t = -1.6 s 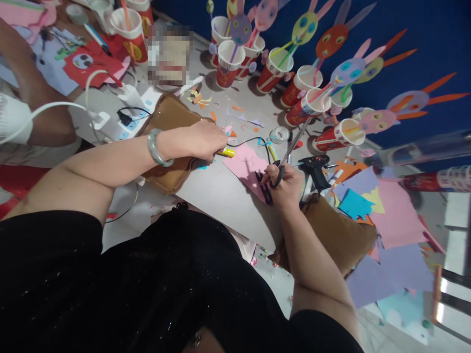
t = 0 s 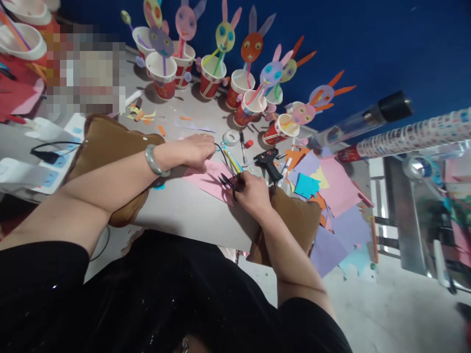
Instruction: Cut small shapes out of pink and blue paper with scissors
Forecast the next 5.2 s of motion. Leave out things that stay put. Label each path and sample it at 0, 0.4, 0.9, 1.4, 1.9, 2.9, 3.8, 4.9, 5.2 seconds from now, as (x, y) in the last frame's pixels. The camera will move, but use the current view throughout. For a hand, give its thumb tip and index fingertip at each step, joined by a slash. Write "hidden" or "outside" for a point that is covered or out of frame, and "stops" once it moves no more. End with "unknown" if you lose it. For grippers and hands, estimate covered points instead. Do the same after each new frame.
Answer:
black-handled scissors: (237, 176) (247, 169) (280, 162) (297, 149) (310, 150) (285, 153) (247, 158) stops
pink paper sheet with drawn circles: (212, 178) (220, 174) (228, 148) (259, 141) (270, 143) (241, 119) (221, 100) stops
left hand: (203, 167)/(207, 160) (211, 163)/(216, 162) (218, 144)/(220, 142) (238, 152)/(231, 148) (233, 132)/(220, 151) (242, 152)/(227, 158) (238, 132)/(228, 135) (240, 137)/(229, 142) (238, 137)/(230, 139)
right hand: (235, 187)/(237, 182) (249, 182)/(252, 180) (256, 166)/(266, 167) (258, 149)/(268, 146) (270, 150)/(278, 150) (253, 152)/(256, 151) (235, 170)/(231, 168) (238, 168)/(234, 174) (238, 168)/(235, 175)

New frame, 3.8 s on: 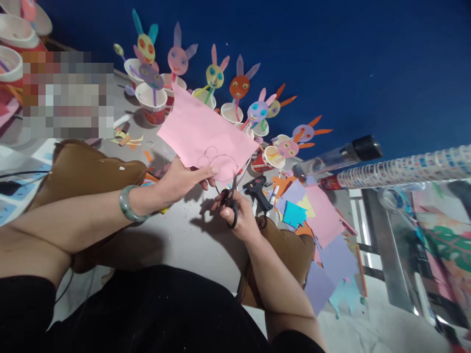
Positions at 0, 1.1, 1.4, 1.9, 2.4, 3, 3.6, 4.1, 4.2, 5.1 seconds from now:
pink paper sheet with drawn circles: (206, 137) (207, 139) (207, 138) (210, 134) (210, 130) (211, 125) (214, 123) (215, 121) (215, 120) (221, 125)
left hand: (223, 169)/(214, 170) (225, 174)/(214, 177) (223, 174)/(215, 174) (220, 170)/(216, 172) (219, 167)/(215, 167) (219, 164)/(212, 159) (221, 163)/(213, 162) (222, 166)/(208, 165) stops
right hand: (219, 210)/(217, 201) (222, 209)/(219, 208) (222, 208)/(221, 209) (223, 208)/(221, 208) stops

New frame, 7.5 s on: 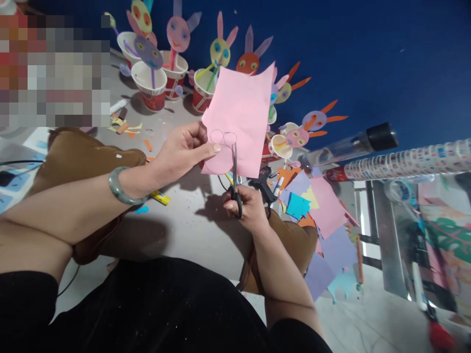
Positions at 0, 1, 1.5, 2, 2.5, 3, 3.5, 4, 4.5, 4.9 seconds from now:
pink paper sheet with drawn circles: (238, 120) (239, 129) (237, 131) (243, 131) (254, 130) (249, 133) (255, 133) (263, 132) (257, 133) (260, 135)
left hand: (229, 146)/(208, 145) (227, 174)/(220, 159) (226, 174)/(220, 156) (224, 173)/(224, 153) (221, 175)/(227, 156) (221, 173)/(226, 156) (219, 172)/(226, 153) (221, 171)/(224, 150) (226, 161)/(218, 160) (223, 163)/(215, 165)

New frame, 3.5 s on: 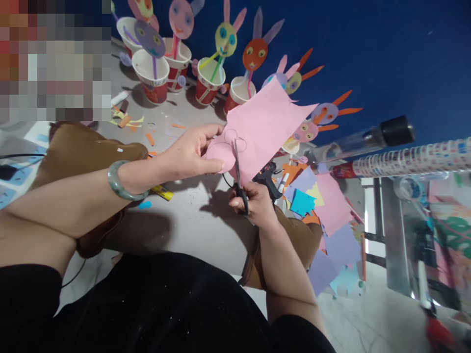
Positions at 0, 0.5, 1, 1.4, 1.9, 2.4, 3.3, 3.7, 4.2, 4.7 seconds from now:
pink paper sheet with drawn circles: (262, 126) (271, 126) (264, 126) (268, 129) (271, 130) (268, 132) (231, 112) (233, 126) (239, 125) (235, 133)
left hand: (224, 168)/(230, 148) (226, 166)/(229, 145) (230, 156)/(222, 155) (228, 159)/(219, 160) (229, 158)/(218, 161) (228, 157)/(219, 160) (208, 133)/(202, 133) (213, 142)/(207, 143) (219, 151)/(215, 150) (222, 155)/(214, 155)
right hand: (225, 202)/(241, 201) (225, 200)/(243, 200) (224, 199)/(241, 199) (223, 201)/(235, 198) (224, 201)/(236, 201) (225, 201)/(235, 201) (232, 215)/(245, 207) (229, 211)/(243, 205) (237, 209)/(236, 206) (240, 207)/(236, 205)

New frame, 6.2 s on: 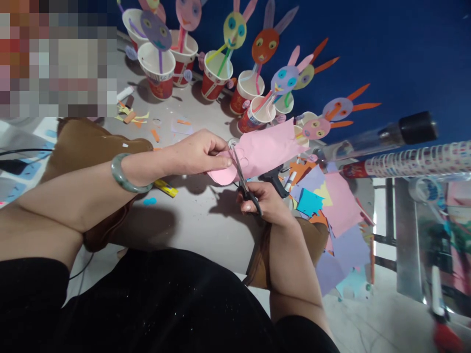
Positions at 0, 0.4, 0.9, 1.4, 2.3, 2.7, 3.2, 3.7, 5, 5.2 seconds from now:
pink paper sheet with drawn circles: (263, 150) (263, 150) (264, 151) (268, 156) (273, 164) (256, 151) (265, 155) (254, 151) (245, 154) (246, 153)
left hand: (228, 166)/(219, 168) (228, 166)/(221, 169) (229, 168)/(222, 169) (227, 169)/(220, 168) (227, 165)/(221, 164) (229, 169)/(221, 167) (228, 168)/(223, 167) (231, 164)/(229, 165) (226, 164)/(223, 166) (226, 165)/(224, 166)
right hand: (239, 207)/(250, 203) (235, 210)/(249, 203) (238, 208)/(254, 202) (238, 209)/(246, 203) (239, 203)/(247, 202) (235, 207)/(241, 201) (237, 202)/(239, 201) (235, 197)/(231, 198) (237, 201)/(236, 201) (238, 202)/(238, 201)

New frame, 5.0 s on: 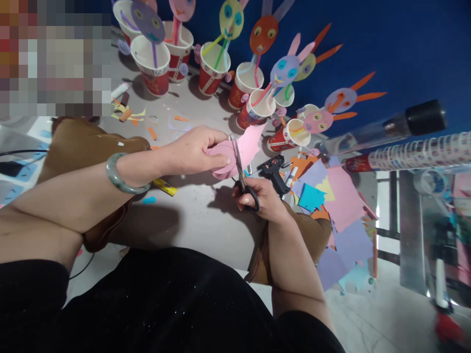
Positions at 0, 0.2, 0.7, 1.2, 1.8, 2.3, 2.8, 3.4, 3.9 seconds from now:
black-handled scissors: (241, 175) (241, 175) (242, 175) (242, 176) (245, 174) (285, 162) (286, 166) (282, 167) (271, 168)
pink paper sheet with drawn circles: (244, 150) (245, 149) (246, 150) (248, 150) (250, 150) (303, 138) (314, 143) (305, 149) (291, 148)
left hand: (225, 161)/(221, 163) (225, 161)/(223, 163) (225, 163)/(221, 163) (226, 163)/(223, 166) (230, 162)/(224, 164) (227, 123)/(226, 120) unknown
right hand: (237, 199)/(236, 198) (238, 199)/(238, 198) (239, 201)/(245, 200) (236, 204)/(247, 199) (239, 200)/(245, 196) (275, 166)/(259, 173) (277, 169)/(261, 174) (268, 172)/(257, 176) (259, 173)/(247, 176)

